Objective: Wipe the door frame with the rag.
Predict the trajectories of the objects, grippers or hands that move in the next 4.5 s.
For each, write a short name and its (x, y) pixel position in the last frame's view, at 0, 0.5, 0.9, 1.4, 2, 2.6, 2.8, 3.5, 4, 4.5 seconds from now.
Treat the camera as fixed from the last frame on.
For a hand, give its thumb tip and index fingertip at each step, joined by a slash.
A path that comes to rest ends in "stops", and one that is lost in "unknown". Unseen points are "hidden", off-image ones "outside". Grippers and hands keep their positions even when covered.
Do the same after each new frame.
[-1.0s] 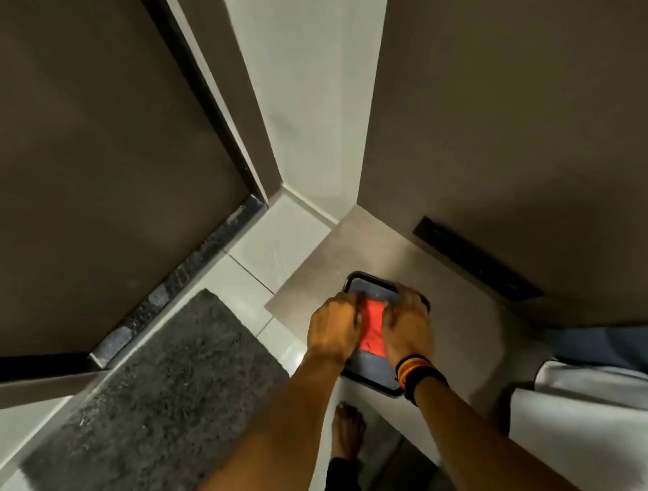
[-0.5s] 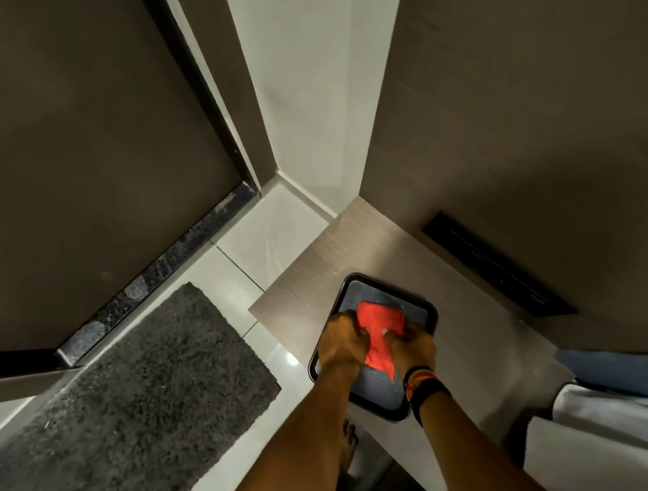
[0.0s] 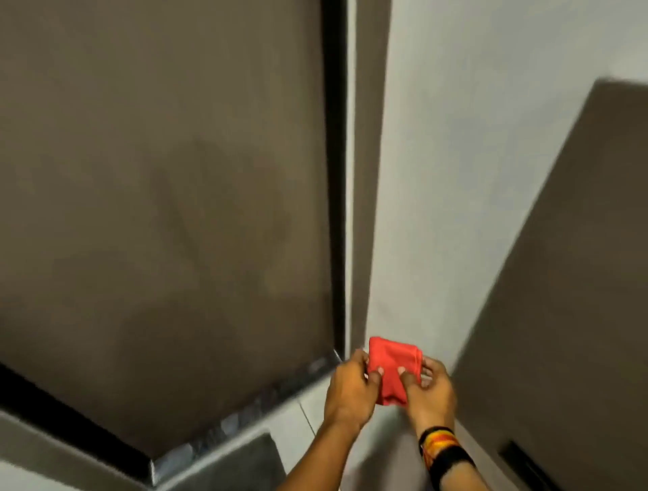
red rag: (394, 368) outside outside outside outside outside hidden hidden hidden hidden
left hand: (379, 368)/(372, 370) outside outside outside outside outside outside unknown
right hand: (401, 372)/(411, 362) outside outside outside outside outside unknown

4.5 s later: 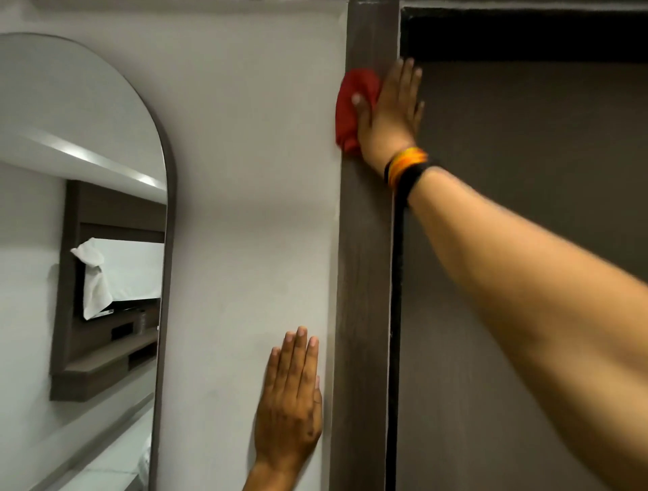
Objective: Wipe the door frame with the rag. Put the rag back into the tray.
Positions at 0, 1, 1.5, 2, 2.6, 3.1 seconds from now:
red rag: (358, 109) (356, 291) outside outside hidden hidden
left hand: (312, 378)/(308, 336) (305, 385)/(309, 342) outside unknown
right hand: (360, 95)/(404, 65) (357, 288)/(397, 247) outside/(424, 475) unknown

